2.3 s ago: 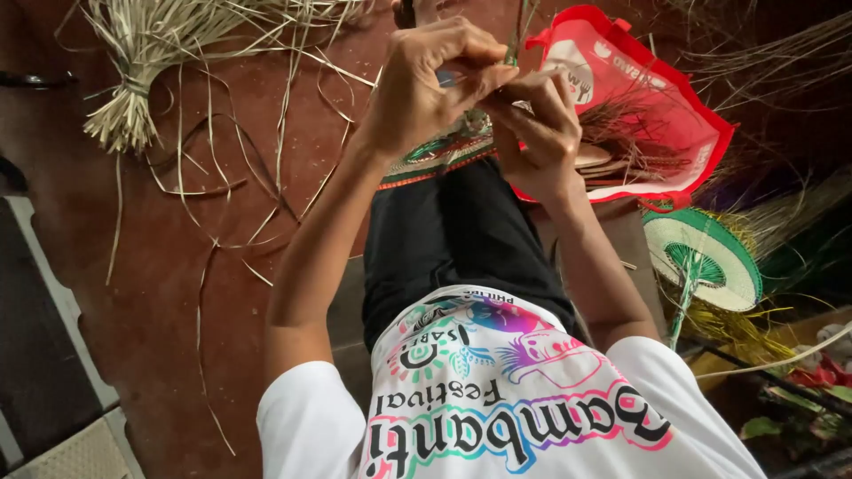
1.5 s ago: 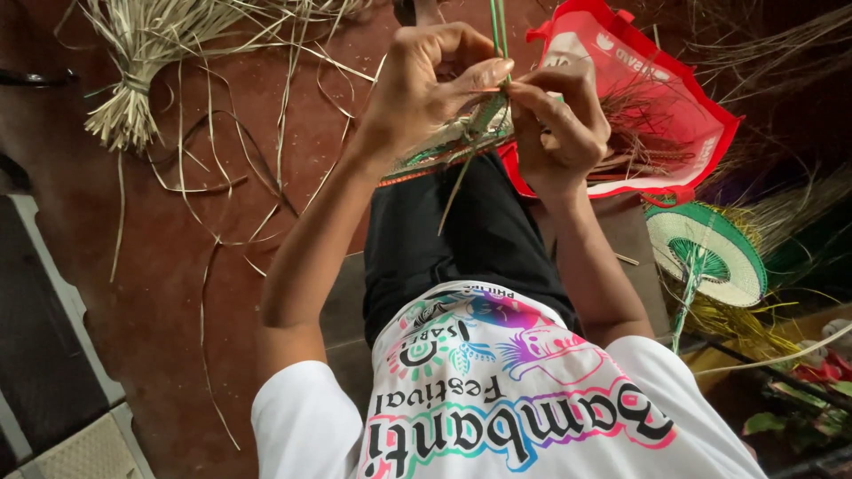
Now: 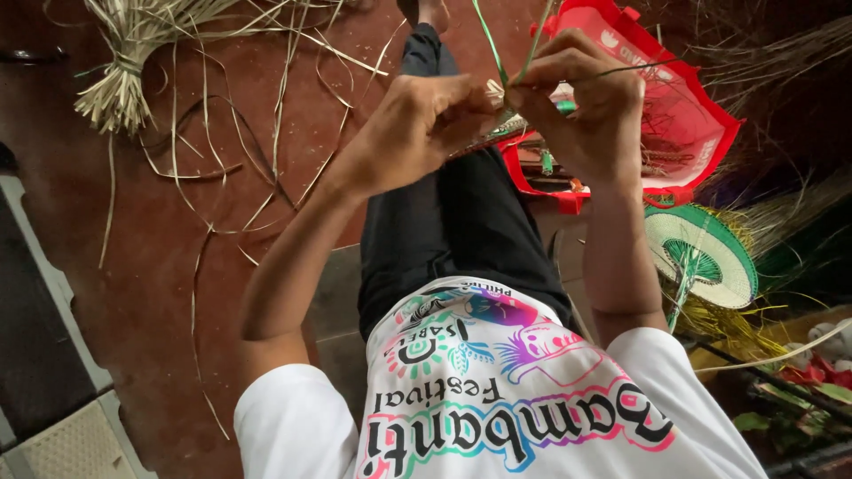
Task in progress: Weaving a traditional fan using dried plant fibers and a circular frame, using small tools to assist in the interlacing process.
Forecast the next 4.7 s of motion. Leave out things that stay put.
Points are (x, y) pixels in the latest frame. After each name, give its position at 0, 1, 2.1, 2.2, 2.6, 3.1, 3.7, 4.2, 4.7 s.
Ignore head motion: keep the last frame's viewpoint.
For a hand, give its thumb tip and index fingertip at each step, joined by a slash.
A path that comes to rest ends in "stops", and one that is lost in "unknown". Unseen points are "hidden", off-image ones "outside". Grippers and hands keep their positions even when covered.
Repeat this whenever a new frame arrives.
round woven fan with green rim and loose handle strands: (503, 117) (492, 115) (489, 120) (486, 118) (480, 118) (489, 122) (498, 130) stops
left hand: (492, 126)/(493, 117) (473, 146)/(473, 138) (486, 124)/(481, 108) (485, 123)/(475, 118) (479, 133)/(477, 129) (491, 140)/(485, 140) (504, 153)/(492, 156) (487, 118)/(478, 128) (499, 145)/(478, 153)
right hand: (509, 99)/(518, 88) (504, 88)/(510, 79) (507, 102)/(514, 97) (503, 105)/(508, 98) (493, 112)/(498, 106) (506, 116)/(502, 107) (509, 126)/(512, 110) (489, 165)/(493, 150) (502, 158)/(508, 140)

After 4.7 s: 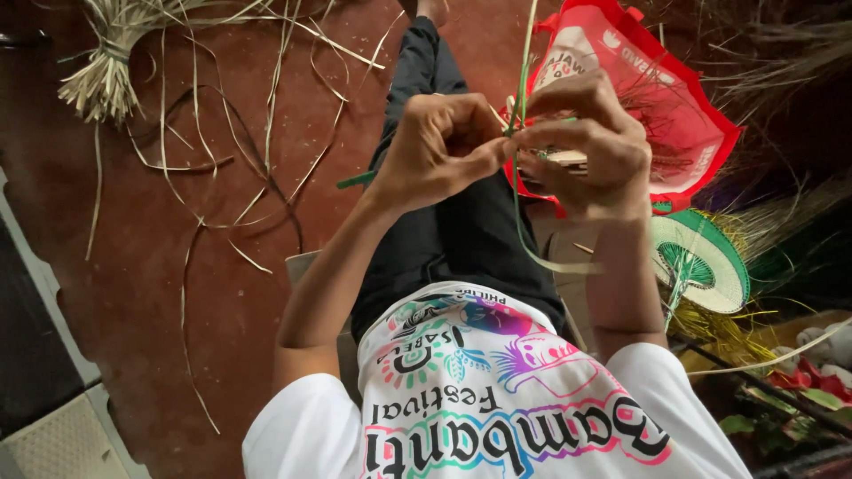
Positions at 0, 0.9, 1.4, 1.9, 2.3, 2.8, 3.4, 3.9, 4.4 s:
round woven fan with green rim and loose handle strands: (509, 130) (501, 143) (503, 143) (503, 132) (498, 140) (497, 148) (499, 155) (486, 147) (487, 149)
left hand: (514, 150)/(491, 157) (506, 175)/(485, 177) (509, 163)/(490, 170) (501, 144)/(483, 164) (497, 156)/(480, 172) (494, 164)/(481, 177) (505, 190)/(490, 203) (514, 193)/(501, 205) (526, 199)/(506, 211)
right hand: (515, 162)/(522, 144) (505, 153)/(514, 140) (515, 139)/(529, 126) (505, 169)/(508, 174) (490, 167)/(491, 186) (512, 181)/(509, 168) (516, 182)/(521, 182) (532, 181)/(533, 181) (534, 189)/(541, 186)

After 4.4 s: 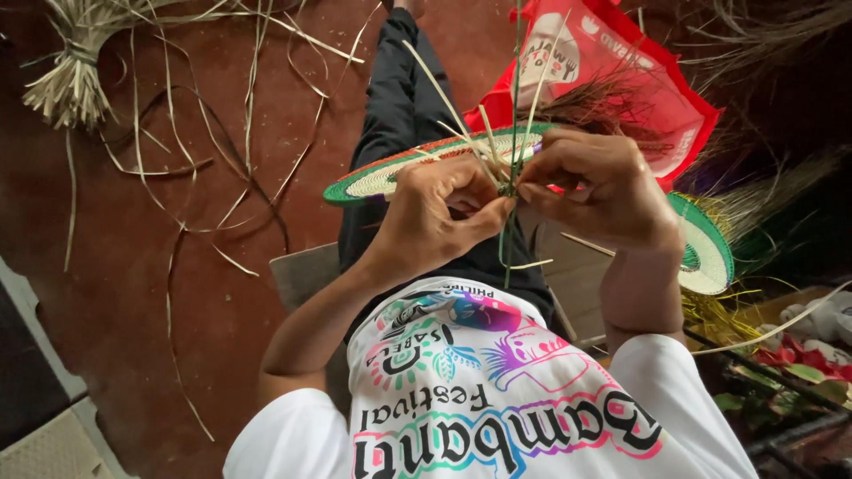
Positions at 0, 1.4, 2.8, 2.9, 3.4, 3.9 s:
round woven fan with green rim and loose handle strands: (469, 152) (462, 153) (453, 152) (453, 151) (458, 163) (507, 151)
left hand: (509, 202)/(490, 214) (505, 184)/(502, 184) (506, 169)/(507, 180) (506, 171)/(510, 182) (408, 117)/(428, 155) (502, 195)/(509, 201)
right hand: (517, 191)/(525, 187) (515, 154)/(524, 136) (526, 186)/(535, 161) (508, 184)/(524, 162) (509, 177)/(515, 177) (529, 210)/(527, 181)

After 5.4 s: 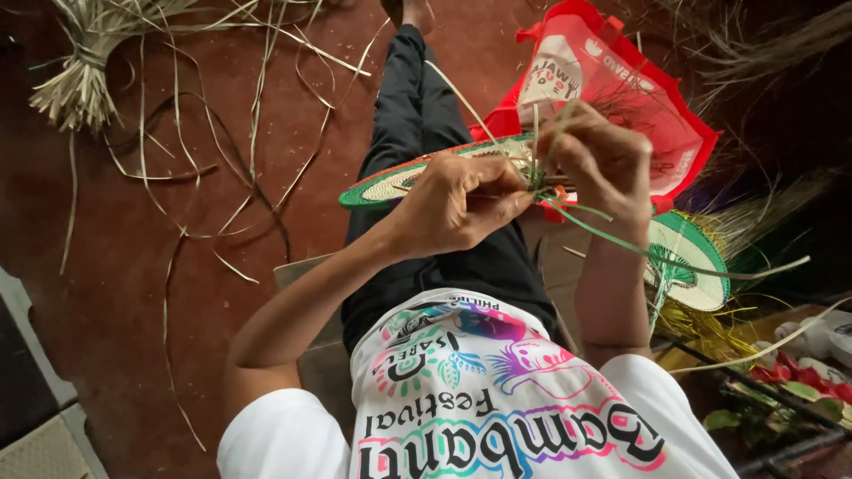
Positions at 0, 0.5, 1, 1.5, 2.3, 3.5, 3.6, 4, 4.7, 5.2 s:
round woven fan with green rim and loose handle strands: (466, 160) (482, 153) (483, 154) (481, 155) (471, 159) (426, 175) (420, 174) (408, 170) stops
left hand: (524, 198)/(520, 210) (528, 182)/(522, 191) (534, 183)/(526, 204) (537, 188)/(528, 205) (528, 208)/(516, 219) (434, 221)/(427, 237) (424, 220)/(414, 242) (385, 198)/(375, 217) (400, 218)/(393, 235) (416, 225)/(406, 244)
right hand: (546, 139)/(540, 157) (553, 233)/(535, 213) (548, 207)/(567, 166) (547, 183)/(550, 178) (532, 178)/(535, 173) (444, 210)/(449, 206) (436, 208)/(446, 205) (439, 309)/(440, 302) (501, 227)/(484, 210) (442, 194)/(444, 188)

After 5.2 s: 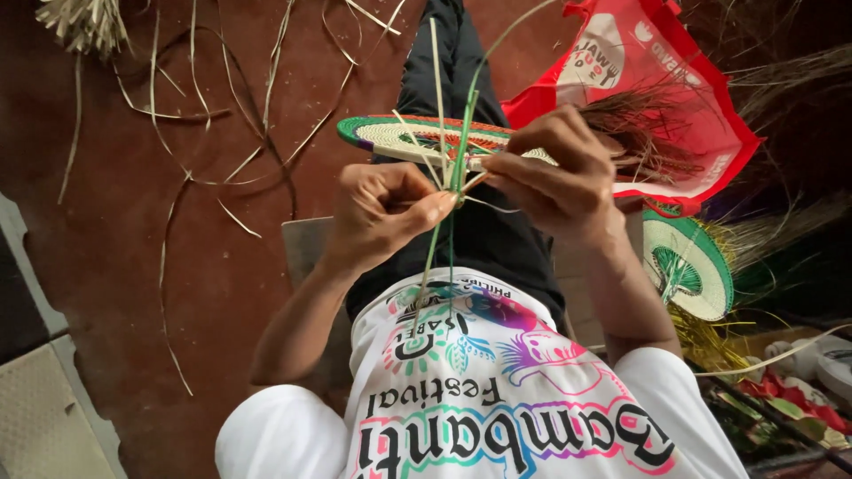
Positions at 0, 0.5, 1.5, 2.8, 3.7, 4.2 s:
round woven fan with green rim and loose handle strands: (450, 144) (481, 149) (498, 142) (545, 146) (503, 145) (507, 141)
left hand: (449, 204)/(436, 222) (523, 208)/(510, 221) (530, 187)/(527, 197) (527, 197)/(536, 201) (533, 199)/(531, 206) (524, 170)/(520, 196)
right hand: (484, 173)/(487, 167) (542, 232)/(557, 227) outside/(825, 158) (550, 201)/(547, 194) (553, 161)/(547, 155) (544, 202)/(537, 205)

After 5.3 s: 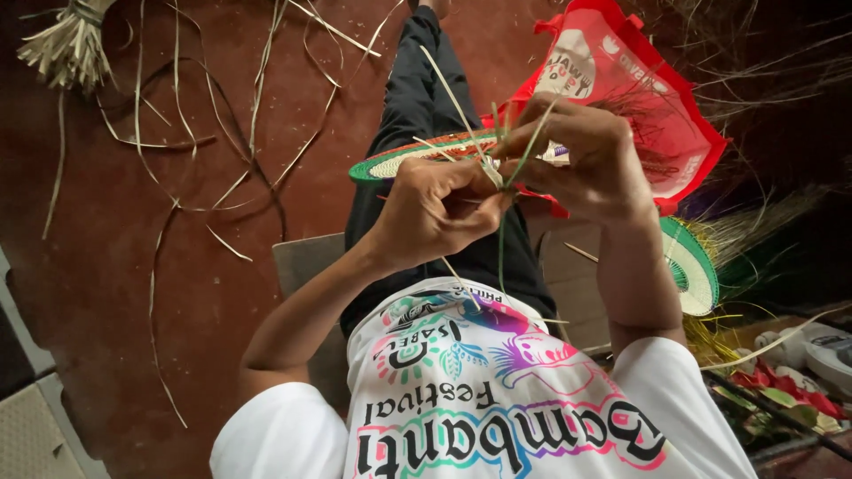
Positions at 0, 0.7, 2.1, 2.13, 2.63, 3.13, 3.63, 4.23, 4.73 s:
round woven fan with green rim and loose handle strands: (466, 152) (502, 137) (492, 66) (492, 66) (503, 84) (498, 79) (501, 78) (477, 58) (488, 60)
knife with wooden handle: hidden hidden (618, 256) (623, 250) (638, 51) (648, 35) (623, 98) (690, 83) (617, 59)
left hand: (502, 198)/(491, 213) (500, 143)/(482, 169) outside outside (535, 41)/(545, 31) (530, 32)/(536, 26) (548, 16)/(549, 11) outside outside
right hand: (494, 167)/(500, 158) (503, 194)/(508, 185) (612, 260)/(618, 244) (623, 248)/(627, 238) outside/(618, 11) (645, 7)/(638, 59) (627, 72)/(617, 118) (678, 70)/(681, 79) (628, 60)/(601, 80)

